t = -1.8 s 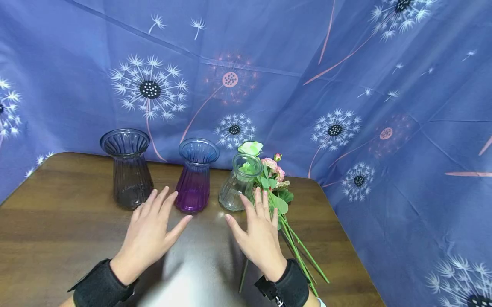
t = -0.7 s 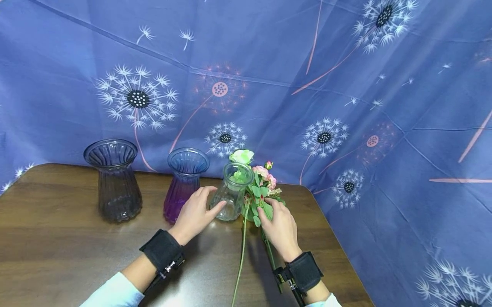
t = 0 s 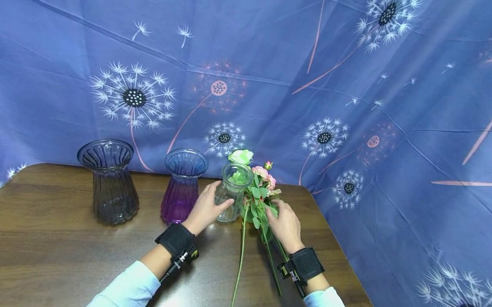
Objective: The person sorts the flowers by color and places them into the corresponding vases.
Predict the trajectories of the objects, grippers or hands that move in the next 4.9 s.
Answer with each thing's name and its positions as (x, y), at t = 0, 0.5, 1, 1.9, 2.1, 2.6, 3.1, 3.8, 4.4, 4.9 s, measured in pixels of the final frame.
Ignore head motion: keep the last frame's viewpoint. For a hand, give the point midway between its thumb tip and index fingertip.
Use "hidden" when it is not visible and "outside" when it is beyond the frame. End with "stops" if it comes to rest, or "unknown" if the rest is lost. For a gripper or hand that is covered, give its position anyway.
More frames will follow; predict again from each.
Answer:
pale green rose with leafy stem: (259, 194) (259, 194) (260, 193) (260, 193) (261, 191) (270, 184) (279, 171) (285, 158) (292, 139) (300, 119)
right hand: (274, 205) (273, 211) (271, 212) (272, 215) (274, 213) (283, 206) (289, 194) (291, 176) (295, 158) (298, 142)

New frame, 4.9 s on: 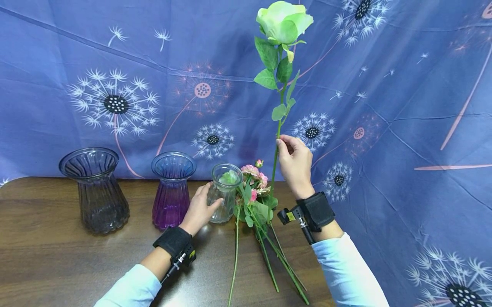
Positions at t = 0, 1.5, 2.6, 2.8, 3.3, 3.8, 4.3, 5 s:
pale green rose with leafy stem: (281, 115) (303, 70) (286, 71) (286, 74) (279, 83) (273, 94) (266, 106) (259, 122)
right hand: (283, 138) (297, 85) (281, 89) (279, 91) (274, 100) (269, 109) (263, 121) (257, 136)

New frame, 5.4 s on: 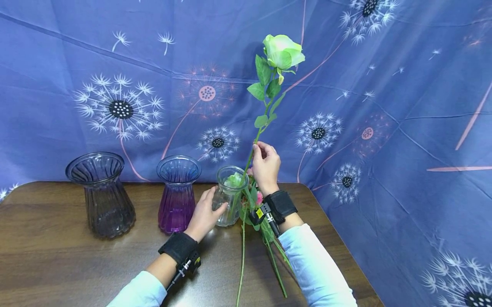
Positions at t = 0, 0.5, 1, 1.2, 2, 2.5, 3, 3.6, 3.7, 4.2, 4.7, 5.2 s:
pale green rose with leafy stem: (261, 130) (256, 134) (251, 135) (249, 135) (249, 136) (250, 137) (258, 137) stops
right hand: (260, 143) (256, 147) (253, 149) (251, 148) (249, 150) (253, 154) (260, 163) (269, 187) (269, 192) (269, 207) (267, 213) (265, 216)

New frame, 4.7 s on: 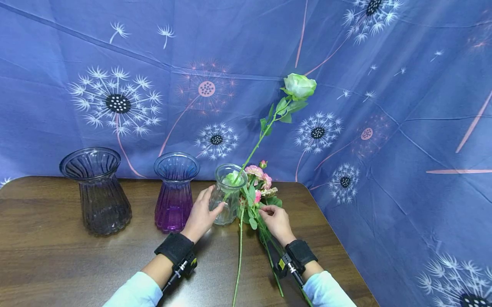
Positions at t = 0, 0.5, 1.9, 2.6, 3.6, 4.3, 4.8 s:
pale green rose with smaller bloom: (256, 211) (257, 212) (259, 209) (273, 202) (295, 188) (294, 172) (299, 173)
right hand: (265, 212) (263, 215) (265, 214) (278, 204) (300, 191) (303, 177) (301, 172)

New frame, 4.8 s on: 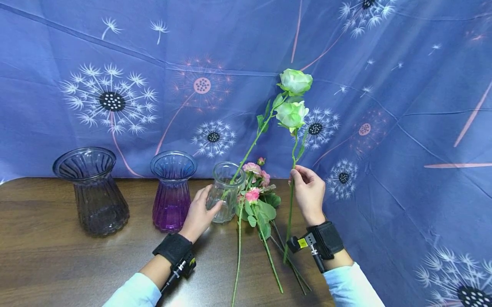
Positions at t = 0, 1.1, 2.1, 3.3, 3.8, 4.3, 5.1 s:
pale green rose with smaller bloom: (294, 165) (297, 139) (295, 111) (298, 78) (291, 84) (284, 90) (275, 104)
right hand: (298, 168) (300, 141) (297, 112) (299, 78) (293, 84) (286, 89) (279, 103)

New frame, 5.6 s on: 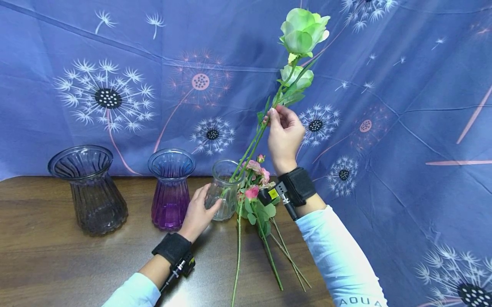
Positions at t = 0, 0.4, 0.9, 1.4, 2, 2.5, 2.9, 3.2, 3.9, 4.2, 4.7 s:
pale green rose with smaller bloom: (272, 107) (269, 113) (265, 117) (259, 123) (258, 127) (257, 129) (254, 132) (252, 134) (248, 140) stops
right hand: (276, 106) (274, 112) (269, 116) (262, 123) (260, 128) (259, 130) (256, 134) (255, 136) (250, 142) (251, 142) (253, 147)

